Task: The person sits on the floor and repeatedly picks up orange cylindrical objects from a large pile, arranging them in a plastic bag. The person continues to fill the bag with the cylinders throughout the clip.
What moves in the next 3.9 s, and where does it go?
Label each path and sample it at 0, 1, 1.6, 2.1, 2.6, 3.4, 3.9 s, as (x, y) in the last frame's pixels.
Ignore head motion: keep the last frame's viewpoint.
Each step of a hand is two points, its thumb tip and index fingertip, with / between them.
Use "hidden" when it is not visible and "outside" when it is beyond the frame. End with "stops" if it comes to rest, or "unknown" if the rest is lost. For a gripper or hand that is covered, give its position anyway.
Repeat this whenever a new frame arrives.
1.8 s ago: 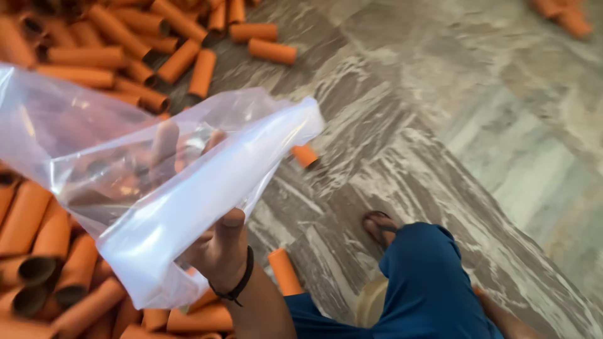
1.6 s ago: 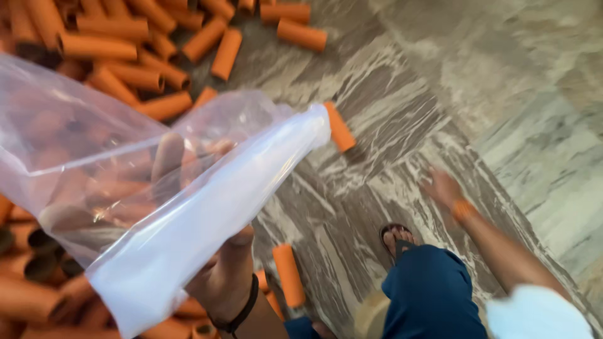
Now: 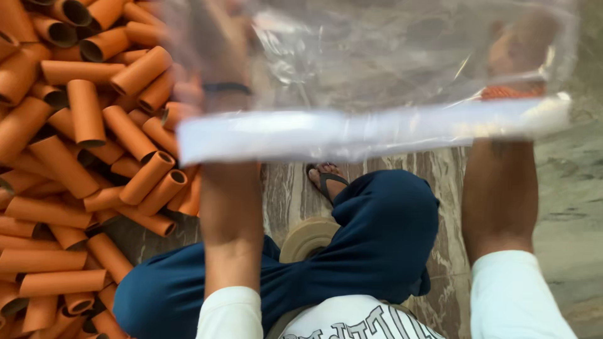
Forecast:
clear plastic bag: (367, 85) (360, 139) (356, 112) (362, 98) stops
bunch of orange tubes: hidden hidden hidden (216, 192) (218, 196) (185, 206) (208, 189)
bunch of orange tubes: hidden hidden hidden (249, 164) (263, 187) (219, 83) (211, 113)
right hand: (510, 30)/(504, 14) (356, 93)/(360, 89) (373, 121)/(374, 93) (261, 135)/(237, 147) (282, 169)/(261, 168) (246, 86)/(246, 78) (238, 120)/(227, 127)

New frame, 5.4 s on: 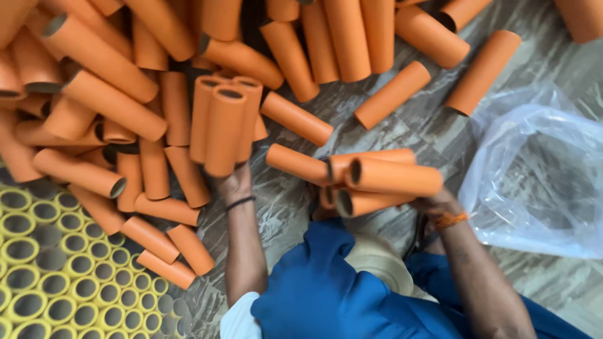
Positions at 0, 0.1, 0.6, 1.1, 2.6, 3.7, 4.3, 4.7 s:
clear plastic bag: (539, 174) (539, 174) (539, 174) (539, 174) (539, 174) (542, 175) (536, 205) (596, 212)
bunch of orange tubes: (224, 124) (222, 113) (203, 161) (223, 174) (545, 146) (555, 146) stops
bunch of orange tubes: (382, 181) (340, 179) (303, 123) (317, 135) (595, 208) outside stops
left hand: (208, 154)/(210, 140) (212, 143)/(213, 127) (192, 192)/(182, 182) (227, 191)/(226, 175) (501, 200)/(523, 189) (581, 124)/(577, 93) (498, 120)/(495, 108) (588, 123)/(589, 105)
right hand: (401, 179)/(386, 174) (369, 176)/(354, 170) (320, 172)/(314, 154) (329, 158)/(319, 149) (516, 222)/(534, 215) outside outside outside

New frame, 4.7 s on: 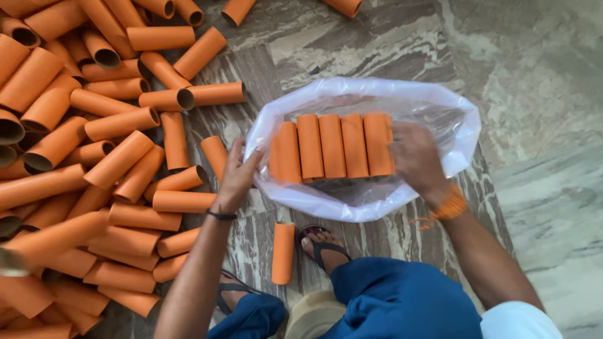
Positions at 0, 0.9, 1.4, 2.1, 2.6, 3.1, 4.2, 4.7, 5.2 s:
clear plastic bag: (360, 149) (344, 148) (348, 143) stops
bunch of orange tubes: (363, 145) (373, 137) stops
bunch of orange tubes: hidden hidden hidden (258, 274) (211, 260) (146, 300) (173, 302) outside (109, 336)
bunch of orange tubes: hidden hidden hidden (233, 209) (230, 197) (207, 219) (187, 203) (200, 201) (246, 242)
left hand: (259, 146)/(255, 136) (258, 140)/(253, 129) (261, 164)/(244, 150) (230, 280)/(237, 265) (199, 273)/(193, 265) (147, 314)/(149, 298) (166, 333)/(167, 322) outside outside
right hand: (399, 145)/(401, 119) (335, 151)/(346, 117) (347, 147)/(360, 119) (278, 239)/(243, 209) (235, 200)/(232, 201) (211, 218)/(206, 208) (203, 202)/(203, 195) (217, 196)/(216, 192) (257, 219)/(250, 226)

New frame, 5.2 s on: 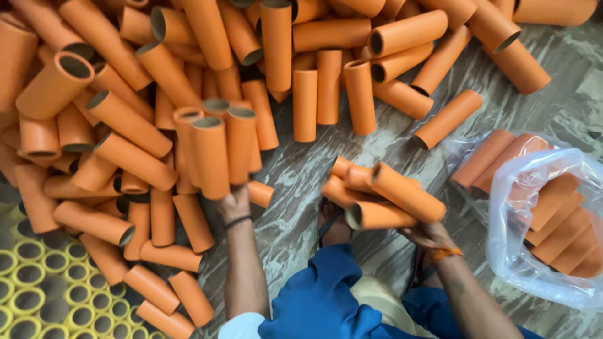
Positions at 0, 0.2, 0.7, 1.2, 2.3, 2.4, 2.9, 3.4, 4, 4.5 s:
clear plastic bag: (537, 215) (537, 215) (537, 215) (537, 215) (537, 215) (537, 215) (537, 215) (537, 215) (544, 219) (556, 232)
bunch of orange tubes: (217, 149) (232, 154) (233, 153) (243, 147) (473, 286) outside outside outside stops
bunch of orange tubes: (382, 196) (348, 164) (309, 120) (316, 86) (554, 289) outside outside outside stops
left hand: (205, 164)/(210, 152) (221, 174)/(230, 162) (226, 176)/(236, 165) (240, 173)/(249, 163) (328, 183)/(342, 175) (379, 193)/(397, 185) (561, 236)/(574, 226) (548, 163)/(532, 146) (504, 172)/(504, 152) (478, 157)/(477, 155)
right hand: (424, 196)/(403, 191) (384, 174)/(371, 168) (310, 156)/(317, 139) (318, 120)/(328, 103) (506, 239)/(502, 230) (580, 281)/(574, 256) (598, 255)/outside outside outside outside

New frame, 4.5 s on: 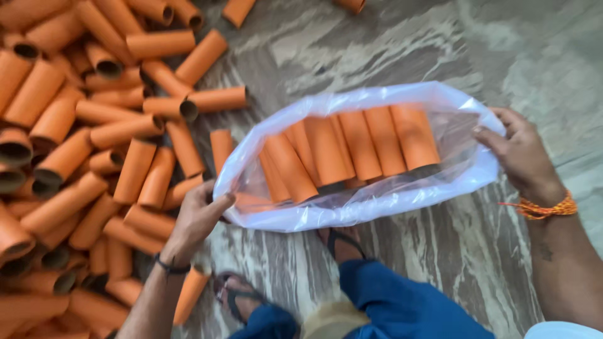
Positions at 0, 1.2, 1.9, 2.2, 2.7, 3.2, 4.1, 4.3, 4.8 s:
clear plastic bag: (358, 156) (351, 155) (356, 153) (357, 150) (360, 137) (346, 141) stops
bunch of orange tubes: (306, 160) (312, 141) (308, 150) (308, 150) (308, 150) (308, 150) hidden hidden hidden
bunch of orange tubes: hidden hidden hidden hidden hidden (227, 255) (201, 280) (153, 286) (117, 316)
bunch of orange tubes: hidden hidden hidden hidden hidden hidden (156, 217) (178, 227) (165, 235)
left hand: (230, 194)/(234, 190) (330, 177)/(339, 152) (432, 164)/(435, 144) (289, 155)/(254, 129) (205, 163)/(212, 158) (212, 209)/(192, 186) (190, 295)/(182, 288) (166, 295)/(168, 288) (127, 329)/(128, 316)
right hand: (474, 135)/(472, 122) (444, 151)/(447, 141) (461, 151)/(468, 127) (447, 136)/(446, 116) (519, 105)/(520, 100) (378, 170)/(371, 143) (170, 227)/(168, 226) (179, 231)/(179, 224) (176, 229)/(175, 226)

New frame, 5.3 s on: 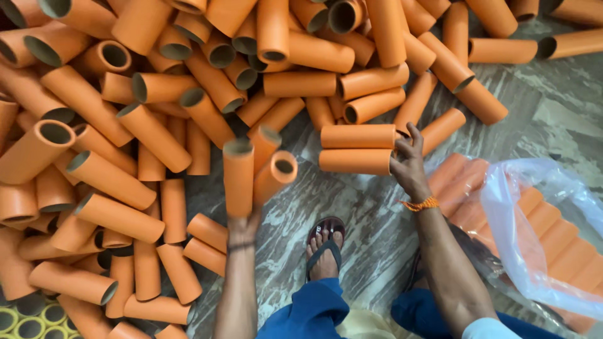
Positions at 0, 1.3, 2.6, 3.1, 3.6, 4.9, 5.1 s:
clear plastic bag: (528, 231) (528, 231) (528, 231) (528, 231) (528, 231) (511, 239) (528, 235)
bunch of orange tubes: (256, 171) (295, 165) (285, 163) (514, 193) (531, 223) (514, 214) (514, 214)
bunch of orange tubes: (358, 149) (505, 73) (381, 223) outside outside (584, 274) (584, 274)
left hand: (238, 182)/(242, 170) (274, 164)/(277, 154) (299, 172)/(303, 166) (504, 201)/(526, 190) (547, 251)/(558, 252) (535, 169)/(510, 154) (545, 160)/(538, 145)
right hand: (378, 151)/(384, 134) (501, 111)/(527, 100) (378, 242)/(375, 239) outside outside outside outside

